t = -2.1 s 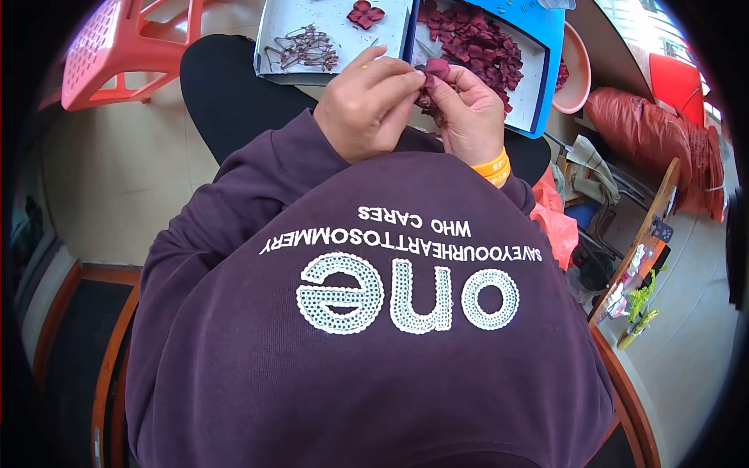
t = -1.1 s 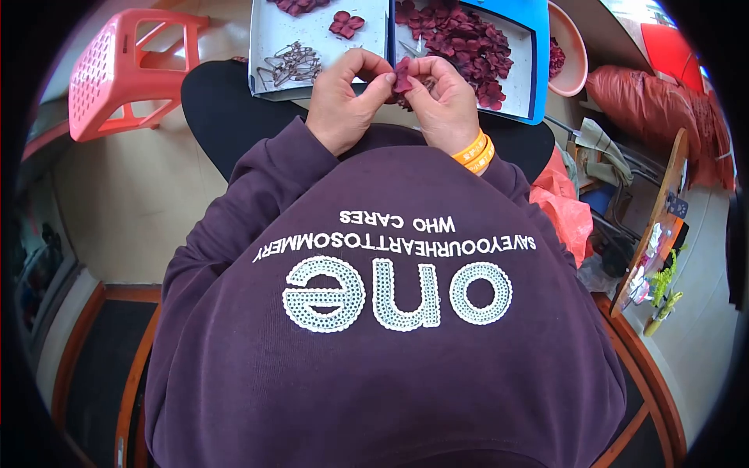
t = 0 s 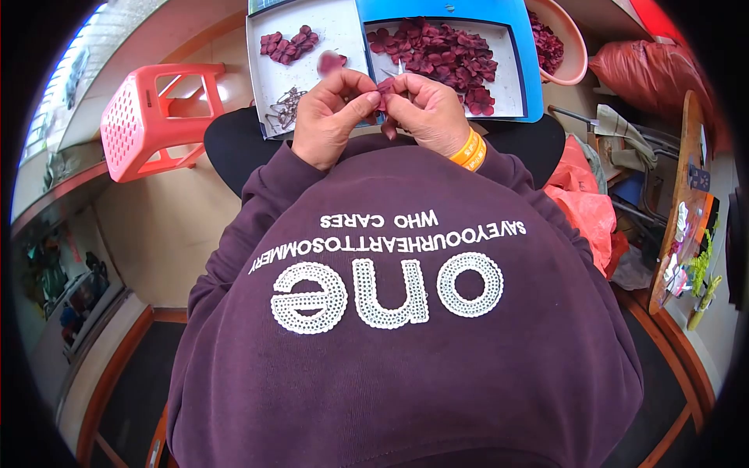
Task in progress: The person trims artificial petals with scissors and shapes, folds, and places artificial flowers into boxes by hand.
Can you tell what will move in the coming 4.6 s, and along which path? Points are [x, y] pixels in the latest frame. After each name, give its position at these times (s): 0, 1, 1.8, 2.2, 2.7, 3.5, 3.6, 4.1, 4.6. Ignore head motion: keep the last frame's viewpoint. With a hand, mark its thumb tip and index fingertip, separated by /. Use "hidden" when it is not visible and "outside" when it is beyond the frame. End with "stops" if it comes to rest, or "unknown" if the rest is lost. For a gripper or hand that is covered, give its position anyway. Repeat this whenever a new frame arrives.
black-handled scissors: hidden hidden hidden [394, 94] [394, 94] [414, 88] [424, 84] [454, 69] [463, 75]
burgundy artificial flower: [384, 94] [397, 107] [381, 96] [354, 65] [347, 66] stops
burgundy artificial flower: [332, 62] [332, 62] [332, 62] [332, 62] [332, 62] [332, 62] [332, 62] [342, 58] [314, 52]
left hand: [374, 98]/[373, 91] [379, 104]/[381, 100] [358, 105]/[363, 101] [320, 111]/[323, 106] [297, 109]/[297, 104] [291, 108]/[288, 107] [292, 108]/[290, 107] [342, 59]/[340, 55] [329, 58]/[321, 58]
right hand: [388, 102]/[382, 102] [399, 91]/[392, 93] [388, 84]/[379, 85] [365, 69]/[363, 71] [432, 87]/[437, 71] [448, 93]/[450, 85] [445, 90]/[447, 83] [454, 75]/[444, 72] [446, 92]/[435, 92]

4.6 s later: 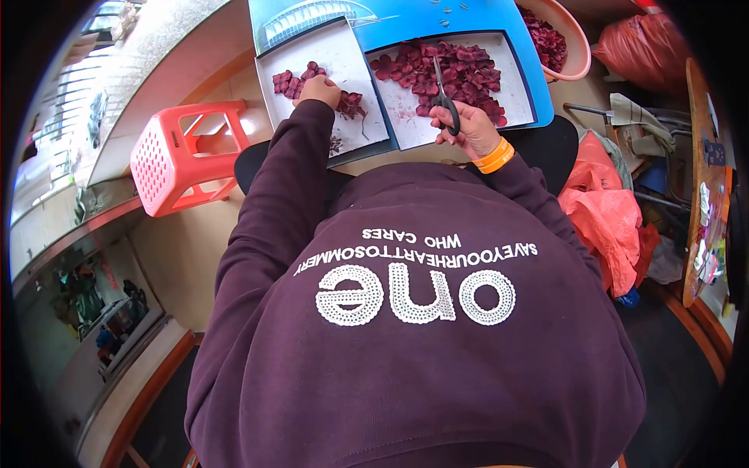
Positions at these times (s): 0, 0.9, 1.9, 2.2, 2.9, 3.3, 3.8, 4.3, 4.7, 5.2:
black-handled scissors: [442, 98] [424, 107] [473, 111] [446, 114] [397, 122] [387, 125] [365, 137] [353, 132] [345, 132] [330, 138]
burgundy artificial flower: [320, 89] [281, 87] hidden hidden hidden hidden hidden hidden hidden hidden
burgundy artificial flower: hidden hidden hidden [403, 82] [383, 84] [382, 92] [387, 97] [358, 82] [358, 98] [359, 101]
left hand: [337, 92]/[330, 92] [298, 90]/[283, 89] [410, 85]/[406, 76] [403, 92]/[398, 78] [381, 97]/[378, 88] [375, 101]/[378, 92] [370, 107]/[369, 98] [358, 101]/[354, 90] [352, 99]/[355, 91] [354, 102]/[359, 98]
right hand: [441, 113]/[433, 113] [425, 118]/[422, 120] [462, 114]/[452, 121] [440, 118]/[432, 127] [424, 107]/[399, 144] [421, 123]/[399, 146] [417, 151]/[390, 144] [402, 128]/[381, 153] [399, 122]/[380, 153] [398, 119]/[380, 155]

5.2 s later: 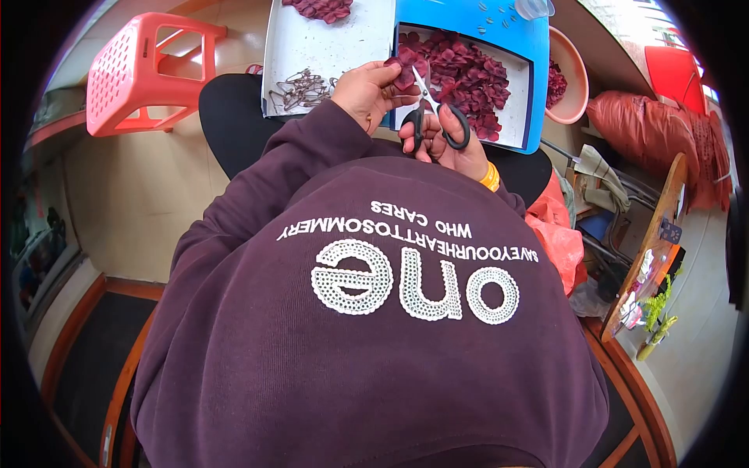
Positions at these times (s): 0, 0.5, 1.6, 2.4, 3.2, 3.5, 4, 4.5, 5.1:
black-handled scissors: [427, 102] hidden [448, 115] [426, 103] [423, 102] [421, 105] [410, 113] [419, 112] [431, 118]
burgundy artificial flower: [403, 69] [402, 67] [443, 80] [416, 66] [407, 69] [401, 70] [391, 78] [401, 70] [405, 73]
left hand: [397, 68]/[403, 66] [399, 71]/[397, 59] [410, 83]/[430, 83] [408, 73]/[406, 65] [398, 61]/[402, 70] [394, 62]/[399, 72] [387, 63]/[393, 75] [393, 66]/[402, 70] [391, 78]/[403, 71]

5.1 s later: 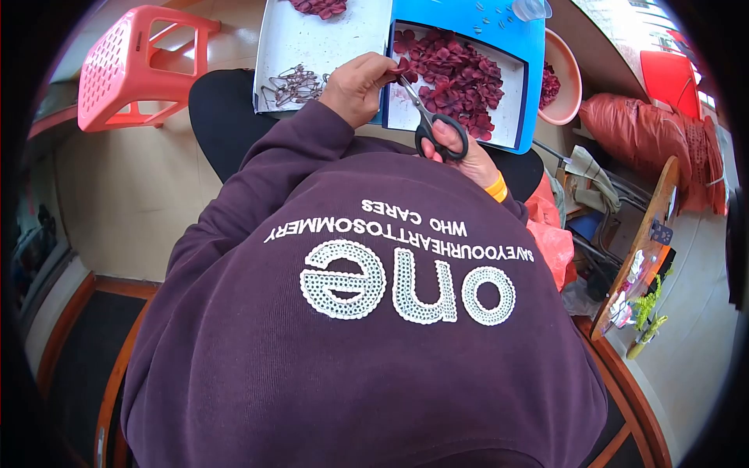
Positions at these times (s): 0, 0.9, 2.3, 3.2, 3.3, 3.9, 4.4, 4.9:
black-handled scissors: [426, 116] [466, 79] hidden hidden hidden hidden hidden hidden
burgundy artificial flower: [400, 70] [416, 87] [383, 87] [384, 92] [385, 92] [382, 82] [385, 80] [379, 74]
left hand: [386, 75]/[399, 69] [412, 95]/[419, 88] [369, 83]/[378, 81] [374, 88]/[395, 79] [375, 86]/[390, 81] [373, 78]/[385, 81] [374, 74]/[387, 77] [366, 70]/[378, 73]
right hand: [438, 120]/[429, 139] [434, 93]/[440, 83] [393, 86]/[389, 85] [396, 86]/[393, 88] [398, 85]/[395, 88] [391, 86]/[390, 87] [397, 84]/[393, 85] [374, 87]/[373, 87]

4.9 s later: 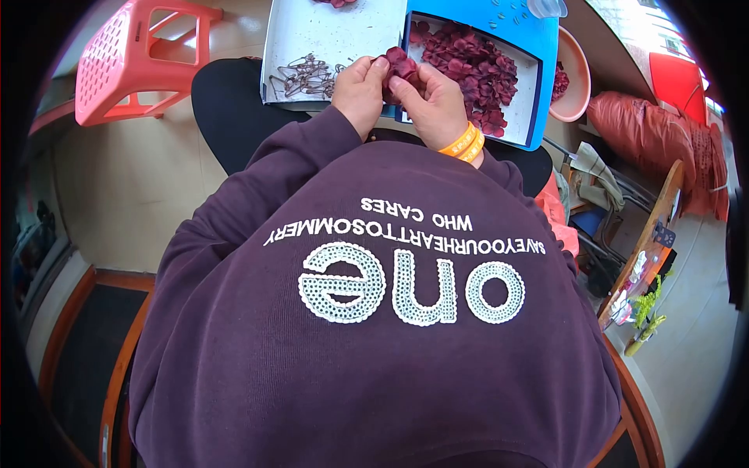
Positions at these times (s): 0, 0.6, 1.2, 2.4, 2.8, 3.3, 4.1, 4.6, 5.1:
burgundy artificial flower: [398, 68] [414, 69] [410, 66] [322, 78] [355, 78] [380, 78] [406, 86] [415, 61] [424, 61]
burgundy artificial flower: hidden [385, 54] [369, 48] hidden hidden [402, 49] stops
thin brown flower stem: hidden hidden hidden hidden [383, 68] [407, 77] [421, 89] [423, 93] [421, 95]
left hand: [383, 63]/[396, 66] [375, 53]/[380, 54] [358, 36]/[352, 30] [312, 67]/[318, 61] [345, 68]/[351, 62] [363, 62]/[370, 56] [410, 76]/[413, 74] [404, 62]/[405, 45] [417, 63]/[416, 48]
right hand: [393, 82]/[392, 81] [416, 82]/[414, 78] [416, 81]/[410, 75] [385, 54]/[381, 52] [388, 61]/[381, 50] [419, 73]/[417, 62] [431, 88]/[428, 77] [440, 92]/[439, 87] [435, 97]/[435, 93]

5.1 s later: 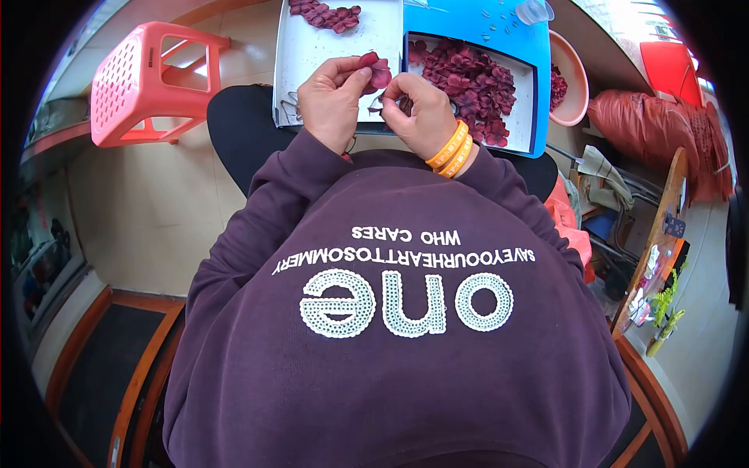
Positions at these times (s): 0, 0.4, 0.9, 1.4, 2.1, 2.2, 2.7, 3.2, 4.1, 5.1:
burgundy artificial flower: [374, 71] [388, 66] [377, 71] [384, 74] [413, 64] [411, 67] [397, 79] [393, 104] [403, 97] [403, 97]
left hand: [367, 74]/[366, 61] [370, 74]/[370, 61] [370, 75]/[374, 67] [376, 79]/[382, 72] [400, 96]/[410, 76] [401, 100]/[405, 73] [382, 79]/[387, 68] [380, 99]/[383, 92] [529, 212]/[574, 212] [350, 58]/[345, 51]
right hand: [392, 104]/[390, 100] [392, 88]/[392, 87] [392, 84]/[395, 79] [394, 84]/[396, 81] [411, 75]/[410, 62] [420, 71]/[416, 56] [413, 79]/[403, 68] [396, 94]/[389, 93] [434, 119]/[449, 106] [459, 103]/[459, 101]

